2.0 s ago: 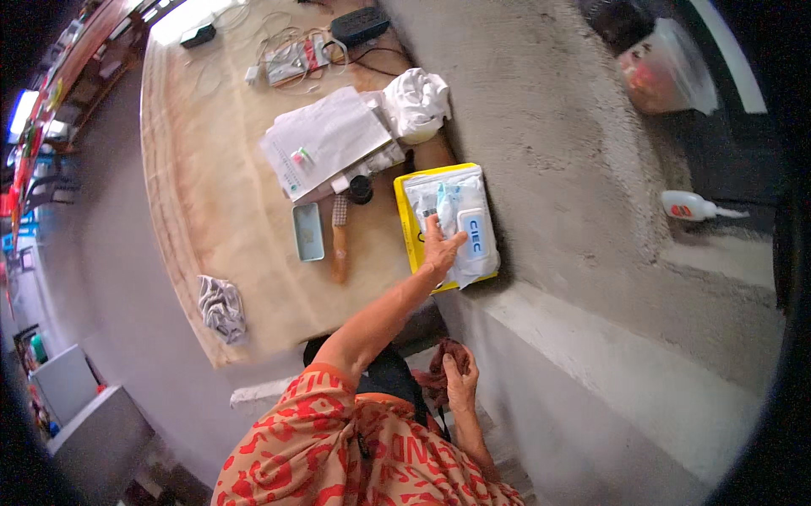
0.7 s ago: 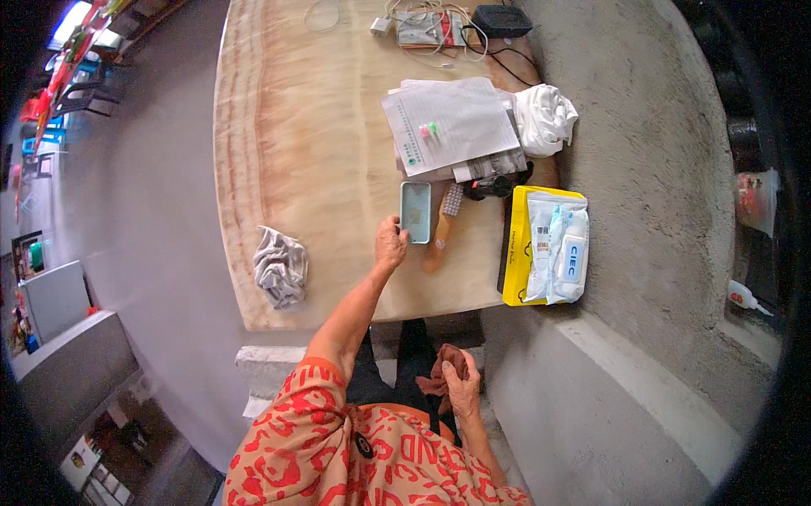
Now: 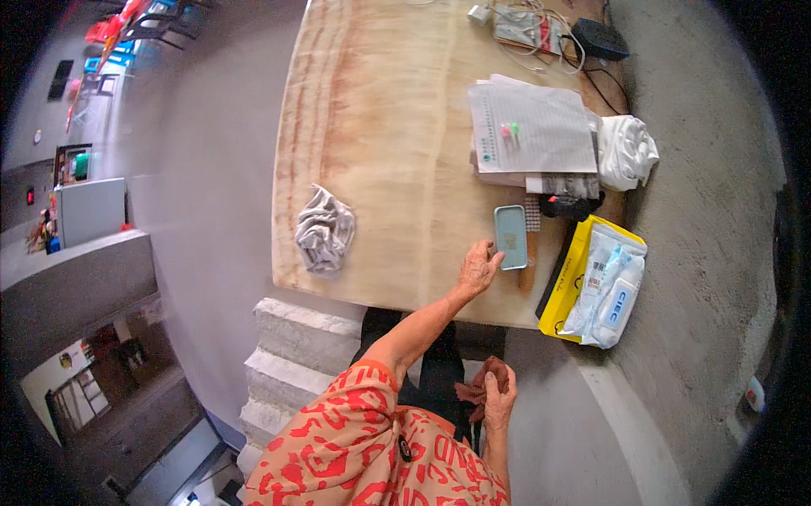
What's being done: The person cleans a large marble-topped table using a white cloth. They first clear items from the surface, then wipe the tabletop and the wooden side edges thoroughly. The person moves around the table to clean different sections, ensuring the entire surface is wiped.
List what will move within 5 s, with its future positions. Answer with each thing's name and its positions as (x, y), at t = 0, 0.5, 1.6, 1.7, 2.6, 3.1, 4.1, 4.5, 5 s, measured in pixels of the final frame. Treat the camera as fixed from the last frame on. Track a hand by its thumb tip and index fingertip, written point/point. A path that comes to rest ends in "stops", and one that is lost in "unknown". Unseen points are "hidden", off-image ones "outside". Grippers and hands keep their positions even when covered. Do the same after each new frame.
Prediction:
white-grey cleaning cloth: (324, 231) (326, 219) (324, 226) (323, 225) (320, 222) (316, 222) (303, 213) (309, 215) (310, 212)
brown rag: (485, 385) (457, 317) (439, 170) (437, 185) (422, 220) (514, 311) (351, 264) (445, 224) (342, 272)
left hand: (494, 257)/(487, 241) (349, 251)/(332, 215) (327, 251)/(325, 237) (325, 249)/(324, 236) (321, 245)/(316, 232) (318, 245)/(314, 230) (301, 243)/(294, 206) (307, 232)/(293, 221) (304, 228)/(295, 212)
right hand: (489, 374)/(496, 362) (453, 313)/(478, 294) (419, 179)/(435, 150) (420, 194)/(439, 167) (399, 226)/(419, 203) (497, 304)/(523, 307) (337, 272)/(350, 253) (429, 213)/(452, 202) (326, 276)/(330, 258)

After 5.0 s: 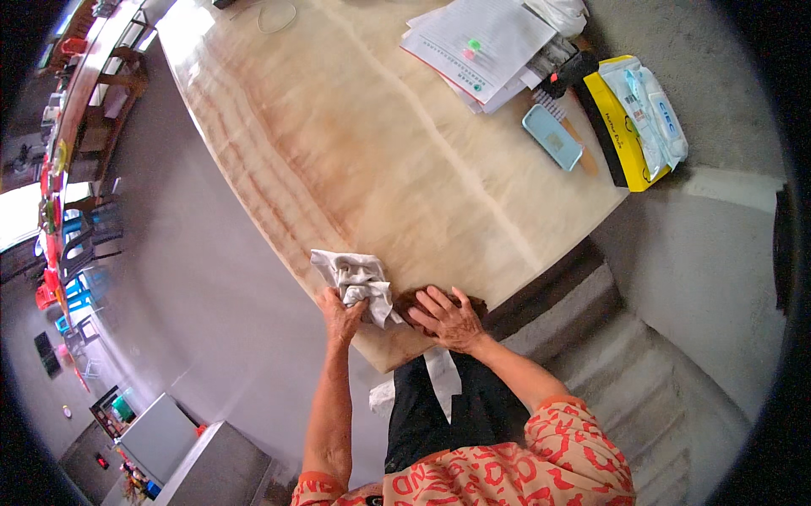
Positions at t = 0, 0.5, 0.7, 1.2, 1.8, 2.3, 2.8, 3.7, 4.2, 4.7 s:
white-grey cleaning cloth: (357, 282) (363, 292) (364, 290) (372, 282) (396, 250) (371, 253) (383, 143) (414, 250) (320, 107) (302, 198)
brown rag: (437, 307) (448, 168) (441, 139) (525, 199) stops
left hand: (364, 302)/(342, 295) (366, 299)/(342, 291) (369, 298)/(344, 291) (383, 293)/(366, 285) (343, 293)/(330, 289) (322, 282)/(295, 287) (334, 269)/(293, 273) (334, 268)/(296, 275) (342, 269)/(300, 275) (334, 264)/(301, 270)
right hand: (425, 324)/(415, 305) (433, 192)/(426, 151) (423, 160)/(418, 121) (474, 246)/(489, 200) (463, 238)/(464, 227) (367, 282)/(352, 255) (391, 166)/(368, 144) (410, 270)/(408, 250) (319, 130)/(300, 113) (304, 225)/(288, 211)

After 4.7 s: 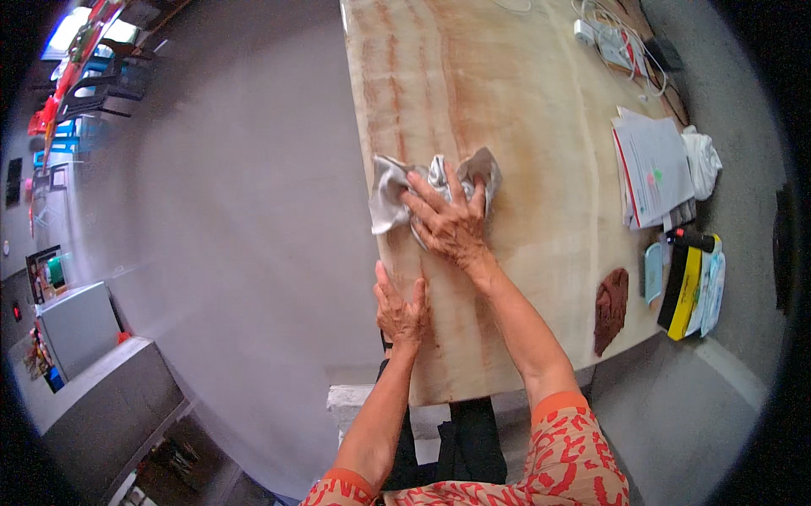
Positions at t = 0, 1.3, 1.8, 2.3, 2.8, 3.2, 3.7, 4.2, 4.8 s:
white-grey cleaning cloth: (433, 192) (428, 349) (534, 315) (610, 297) (555, 335) (470, 349) (554, 263) (587, 195) (504, 324)
brown rag: (611, 309) (611, 309) (611, 309) (639, 286) (637, 294) stops
left hand: (425, 280)/(376, 264) (378, 319)/(389, 316) (438, 311)/(406, 278) (424, 303)/(402, 278) (434, 301)/(406, 275) (418, 264)/(392, 228) (421, 230)/(394, 197) (417, 234)/(394, 201) (419, 227)/(395, 195)
right hand: (416, 222)/(409, 196) (411, 366)/(409, 353) (518, 325)/(534, 311) (596, 306)/(610, 292) (533, 334)/(552, 323) (440, 357)/(461, 343) (536, 277)/(561, 253) (571, 204)/(586, 180) (484, 357)/(501, 324)

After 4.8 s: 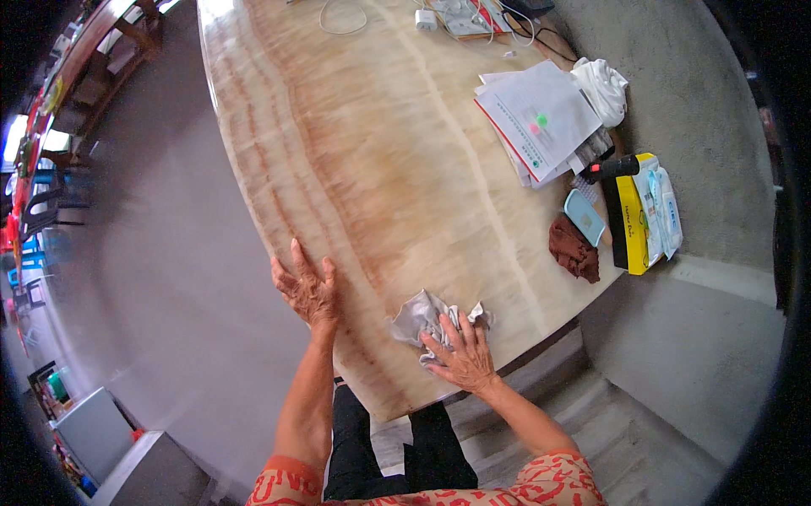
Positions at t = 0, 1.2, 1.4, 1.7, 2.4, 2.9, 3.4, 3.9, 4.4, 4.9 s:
white-grey cleaning cloth: (437, 325) (450, 204) (416, 282) (403, 239) (383, 134) (372, 280) (334, 295) (301, 222) (340, 283) (310, 172)
left hand: (326, 263)/(294, 243) (327, 269)/(294, 248) (327, 268)/(295, 247) (330, 272)/(298, 249) (338, 271)/(304, 249) (321, 265)/(287, 253) (312, 349)/(321, 345) (282, 355)/(286, 351) (289, 351)/(292, 346) (278, 295)/(280, 292)
right hand: (431, 361)/(430, 327) (427, 226)/(440, 191) (399, 312)/(405, 276) (390, 271)/(384, 236) (365, 150)/(360, 122) (354, 309)/(343, 284) (319, 314)/(306, 298) (294, 245)/(276, 225) (327, 294)/(322, 268) (288, 183)/(294, 153)

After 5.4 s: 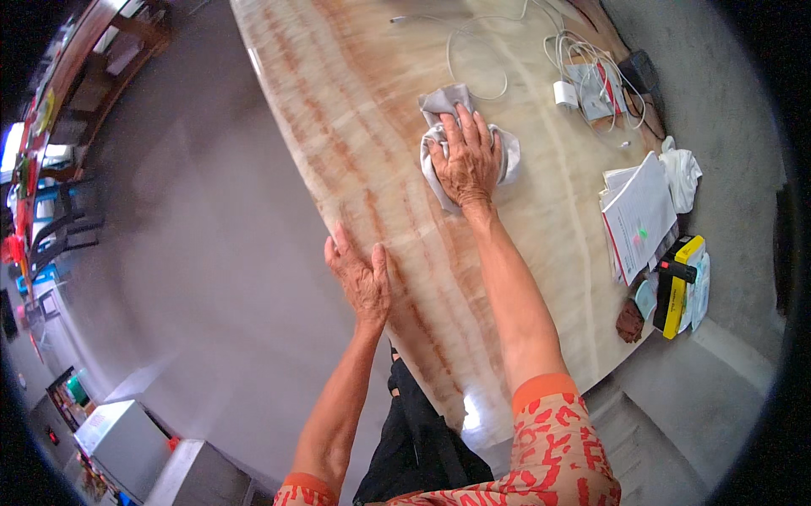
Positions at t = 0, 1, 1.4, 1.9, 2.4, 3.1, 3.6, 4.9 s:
white-grey cleaning cloth: (465, 145) (563, 182) (533, 177) (446, 160) (517, 94) (477, 158) (437, 310) (367, 198)
white charging cable: (476, 63) (476, 63) (476, 63) (476, 63) (491, 33) stops
left hand: (377, 251)/(331, 230) (375, 252)/(333, 230) (379, 252)/(335, 230) (377, 255)/(333, 232) (379, 257)/(334, 234) (381, 248)/(338, 227) (383, 242)/(328, 226) (336, 236)/(348, 234)
right hand: (432, 145)/(446, 118) (548, 166)/(569, 154) (506, 169)/(531, 149) (424, 173)/(420, 145) (495, 85)/(504, 66) (442, 168)/(452, 139) (410, 332)/(413, 310) (340, 234)/(335, 198)

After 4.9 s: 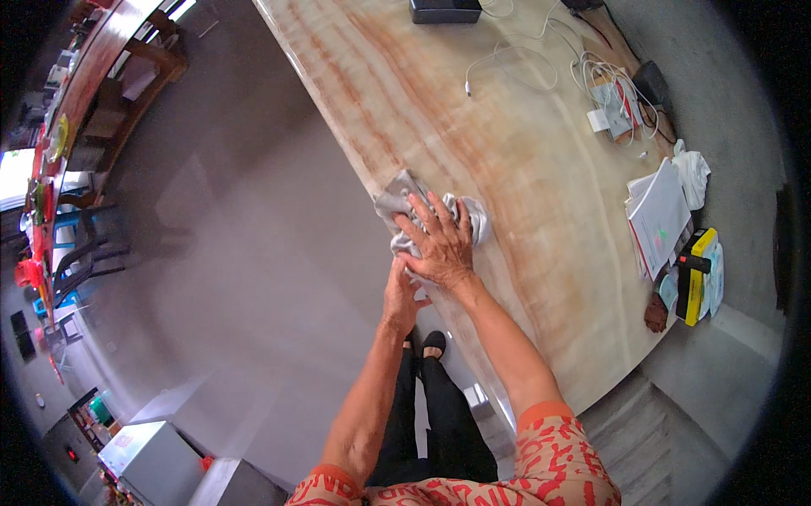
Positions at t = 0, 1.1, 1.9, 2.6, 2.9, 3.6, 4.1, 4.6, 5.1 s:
white-grey cleaning cloth: (428, 220) (461, 224) (494, 86) (500, 91) (528, 77) (534, 71) (565, 142) (484, 148) (519, 74)
white charging cable: (525, 67) (525, 67) (537, 56) (544, 63) (558, 46) (570, 41) (558, 64) stops
left hand: (401, 257)/(404, 253) (411, 239)/(368, 215) (419, 183)/(404, 141) (438, 142)/(425, 105) (437, 146)/(424, 107) (435, 144)/(425, 105) (435, 138)/(425, 103) (432, 138)/(418, 103) (447, 148)/(422, 110)
right hand: (404, 255)/(400, 222) (442, 245)/(440, 217) (468, 87)/(475, 66) (482, 95)/(484, 65) (510, 75)/(516, 46) (511, 67)/(517, 51) (546, 139)/(555, 121) (458, 166)/(463, 136) (494, 67)/(505, 54)

